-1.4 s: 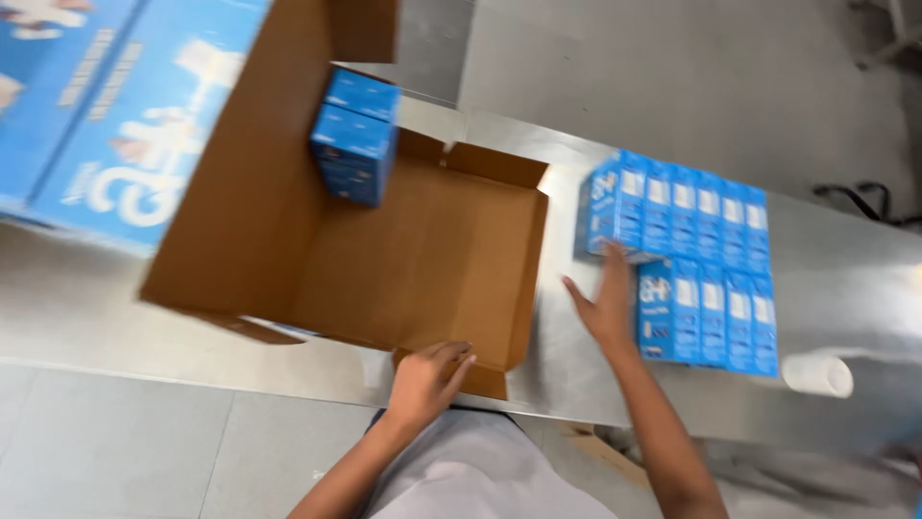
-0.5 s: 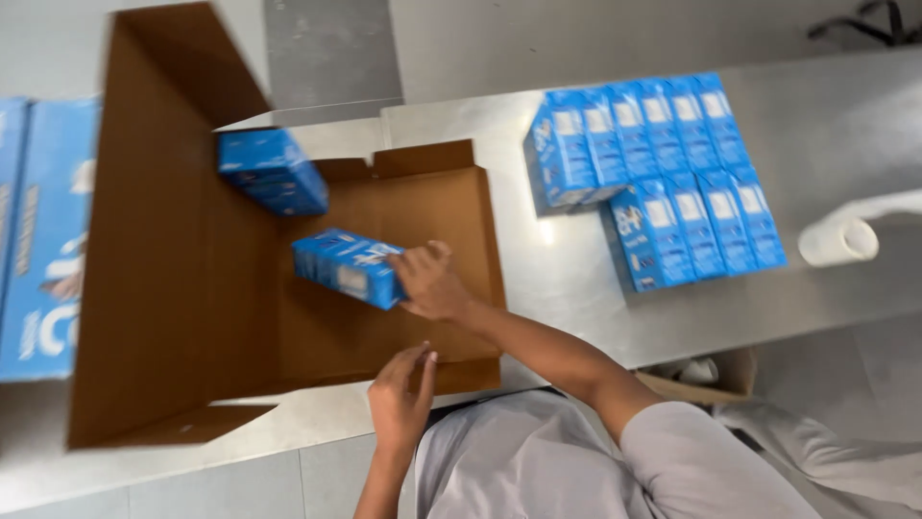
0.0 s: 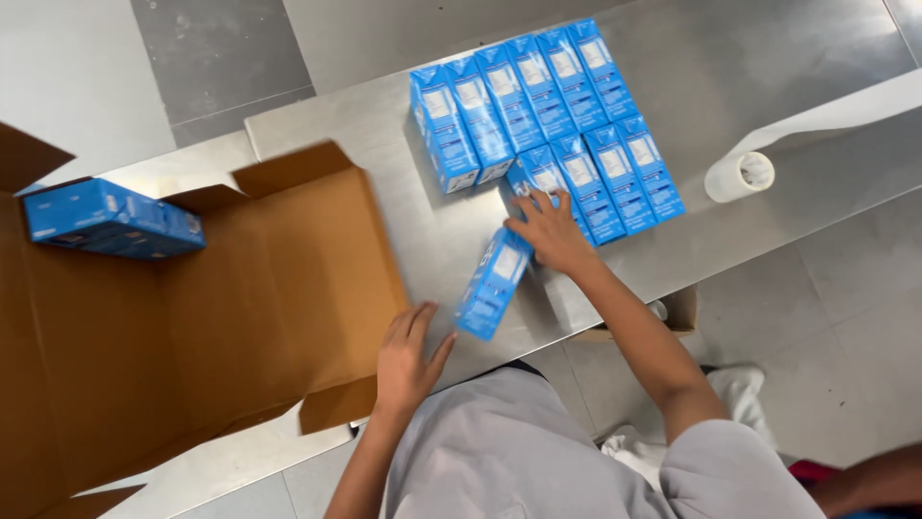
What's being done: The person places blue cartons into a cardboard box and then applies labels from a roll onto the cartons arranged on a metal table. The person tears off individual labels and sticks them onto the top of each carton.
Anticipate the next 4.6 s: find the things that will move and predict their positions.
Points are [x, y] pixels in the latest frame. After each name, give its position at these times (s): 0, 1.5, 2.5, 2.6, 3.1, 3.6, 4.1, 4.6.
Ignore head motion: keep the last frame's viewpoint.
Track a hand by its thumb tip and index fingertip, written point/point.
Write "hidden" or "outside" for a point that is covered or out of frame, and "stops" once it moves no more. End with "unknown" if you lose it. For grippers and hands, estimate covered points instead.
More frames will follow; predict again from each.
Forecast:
blue milk carton: [494, 281] [537, 214] [533, 205] stops
blue milk carton: [112, 221] [112, 221] [285, 256] [353, 271] [484, 279] [491, 243] [489, 216] [521, 229]
left hand: [448, 330]/[432, 306] [467, 327]/[454, 319] [348, 360]/[321, 345] [383, 358]/[324, 326] [492, 316]/[462, 294] [502, 230]/[468, 240] [411, 343]/[396, 336] [230, 452]/[149, 515]
right hand: [535, 245]/[508, 227] [463, 267]/[466, 215] [327, 273]/[325, 244] [382, 284]/[382, 251] [512, 263]/[484, 232] [491, 308]/[513, 244] [505, 276]/[500, 242] [468, 303]/[472, 262]

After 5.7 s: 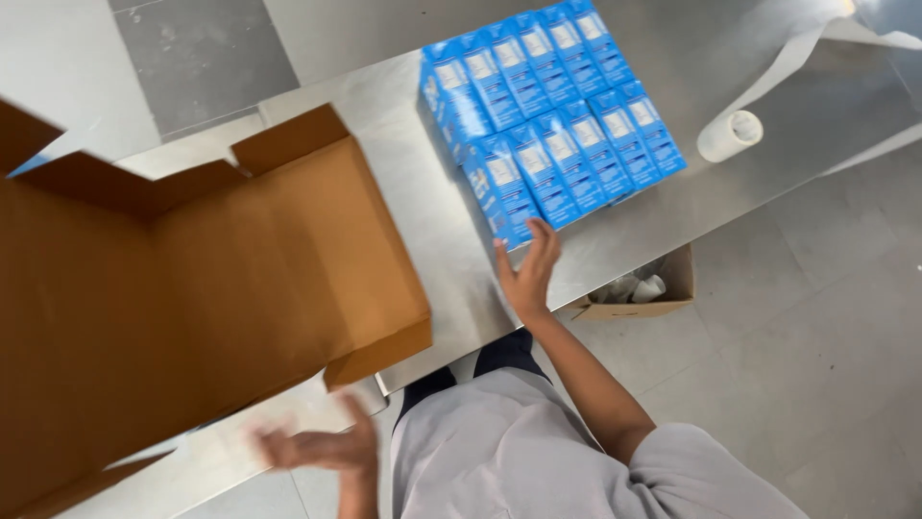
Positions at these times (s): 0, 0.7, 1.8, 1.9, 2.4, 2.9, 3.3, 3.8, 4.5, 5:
white label roll: [730, 136] [730, 136] [645, 301] [631, 332] [692, 306] [703, 279] [693, 296] [664, 317] [485, 336] [470, 329]
white backing paper strip: [785, 61] [785, 61] [723, 183] [706, 221] [707, 390] [789, 242] [779, 294] [829, 299] [560, 307] [557, 320]
left hand: [340, 387]/[277, 417] [507, 255]/[488, 256] [616, 284]/[605, 291] [626, 311]/[602, 307] [665, 260]/[693, 286] [702, 247]/[697, 272] [695, 252]/[697, 292] [670, 280]/[655, 299] [501, 312]/[484, 299] [501, 289]/[491, 294]
right hand: [494, 243]/[527, 220] [724, 167]/[757, 159] [635, 324]/[635, 312] [634, 358]/[634, 347] [726, 300]/[701, 283] [715, 306]/[715, 289] [710, 320]/[705, 306] [726, 278]/[727, 250] [537, 292]/[534, 289] [505, 286]/[507, 283]

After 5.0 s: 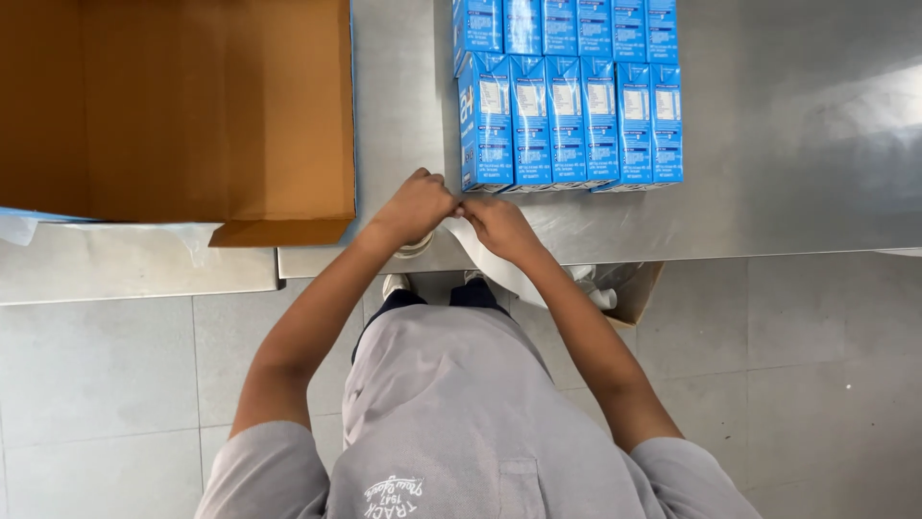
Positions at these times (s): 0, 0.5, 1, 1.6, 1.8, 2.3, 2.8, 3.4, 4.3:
white label roll: [412, 239] [418, 238] [413, 244] [448, 249] [448, 249] [448, 249] [448, 249] [481, 247] [513, 251]
white backing paper strip: [497, 267] [501, 278] [515, 266] [733, 335] [684, 305] hidden hidden hidden hidden
left hand: [457, 214]/[446, 214] [454, 206]/[457, 195] [436, 196]/[457, 192] [484, 195]/[487, 187] [486, 204]/[487, 196] [432, 267]/[432, 250] [437, 274]/[434, 255] [457, 287]/[499, 316] [466, 282]/[455, 292]
right hand: [461, 211]/[465, 210] [462, 223]/[466, 206] [500, 227]/[500, 222] [760, 355]/[753, 365] [704, 310]/[695, 299] [620, 275]/[605, 273] [570, 313]/[567, 308] [493, 251]/[478, 220] [533, 250]/[533, 222]

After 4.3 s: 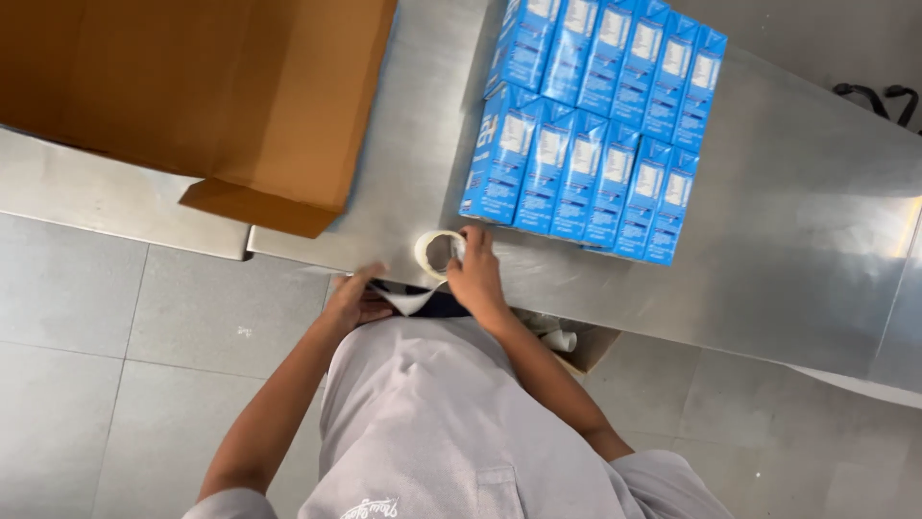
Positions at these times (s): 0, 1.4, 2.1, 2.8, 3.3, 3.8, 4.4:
white QR code label: hidden [432, 149] [427, 145] [484, 146] [476, 180] [501, 173] [499, 172]
left hand: [382, 269]/[371, 277] [420, 170]/[419, 150] [413, 168]/[416, 161] [467, 162]/[463, 165] [470, 180]/[470, 187] [477, 173]/[481, 190] [473, 175]/[478, 189]
right hand: [456, 258]/[464, 231] [430, 175]/[440, 155] [423, 175]/[424, 160] [488, 181]/[493, 172] [516, 178]/[496, 182] [516, 162]/[523, 158] [509, 146]/[531, 156]

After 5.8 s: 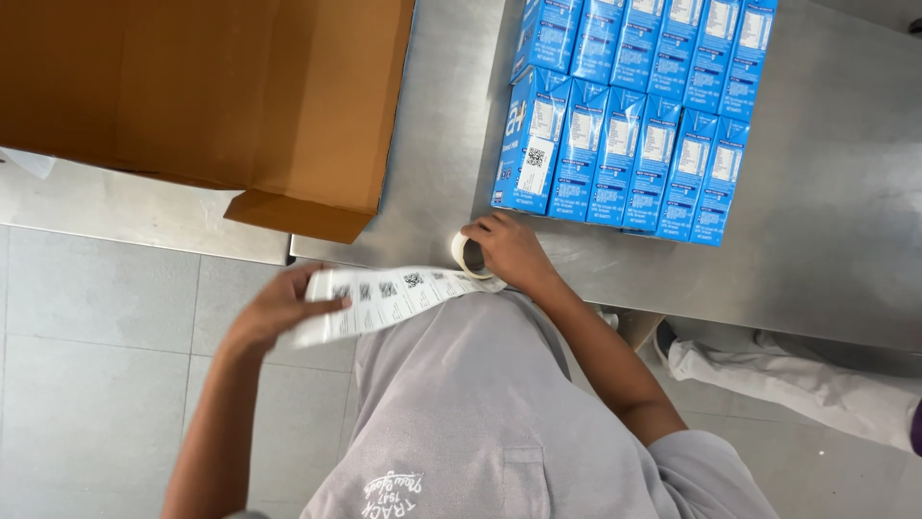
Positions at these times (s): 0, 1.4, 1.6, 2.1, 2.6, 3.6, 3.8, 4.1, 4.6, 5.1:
white label roll: [471, 252] [433, 230] stops
white QR code label: hidden [477, 94] [476, 92] [459, 124] [495, 144] [556, 178] [557, 175] stops
left hand: [349, 306]/[345, 285] [454, 117]/[457, 106] [456, 119]/[456, 107] [451, 129]/[460, 115] [497, 137]/[496, 156] [545, 197]/[536, 202] [547, 194]/[545, 195] [545, 192]/[536, 198] [464, 207]/[465, 200] [382, 200]/[391, 192]
right hand: [487, 245]/[466, 232] [482, 112]/[522, 106] [461, 115]/[476, 96] [466, 128]/[470, 114] [542, 155]/[549, 147] [563, 166]/[571, 161] [562, 164]/[572, 159] [556, 153]/[599, 142] [536, 204]/[578, 158] [535, 188]/[582, 152]

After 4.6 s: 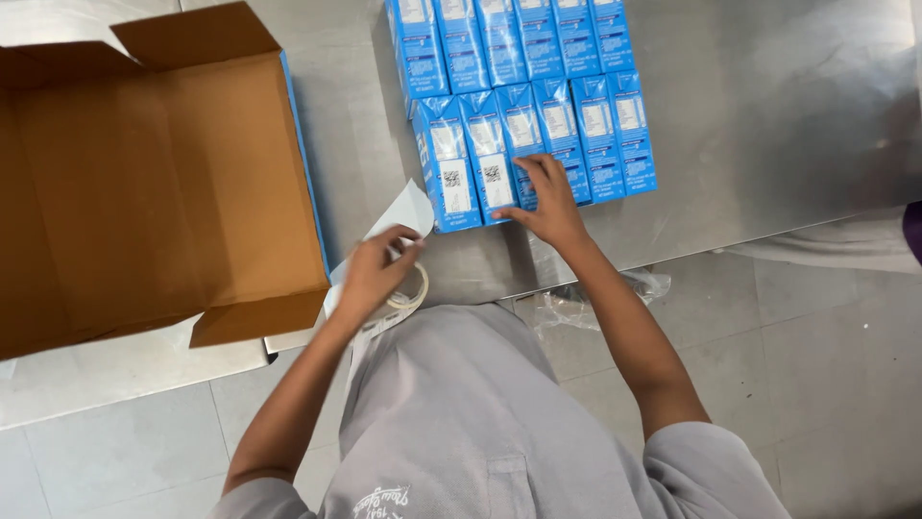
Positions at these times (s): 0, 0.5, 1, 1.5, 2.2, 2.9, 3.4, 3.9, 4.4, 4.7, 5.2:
white QR code label: hidden hidden [385, 210] [383, 234] [380, 237] [486, 169] [470, 204] [537, 178] [540, 165] stops
left hand: [425, 252]/[424, 243] [354, 269]/[359, 258] [381, 236]/[380, 222] [378, 248]/[378, 230] [377, 251]/[376, 234] [356, 234]/[330, 213] [460, 209]/[462, 216] [534, 208]/[533, 198] [554, 206]/[544, 182] [554, 208]/[538, 182] [413, 276]/[402, 274]
right hand: [493, 217]/[514, 160] [484, 206]/[512, 156] [386, 225]/[383, 208] [386, 234]/[385, 225] [383, 238]/[382, 227] [488, 167]/[486, 163] [496, 222]/[489, 224] [544, 165]/[552, 158] [542, 150]/[551, 141] [528, 143]/[564, 123] [536, 193]/[561, 146]

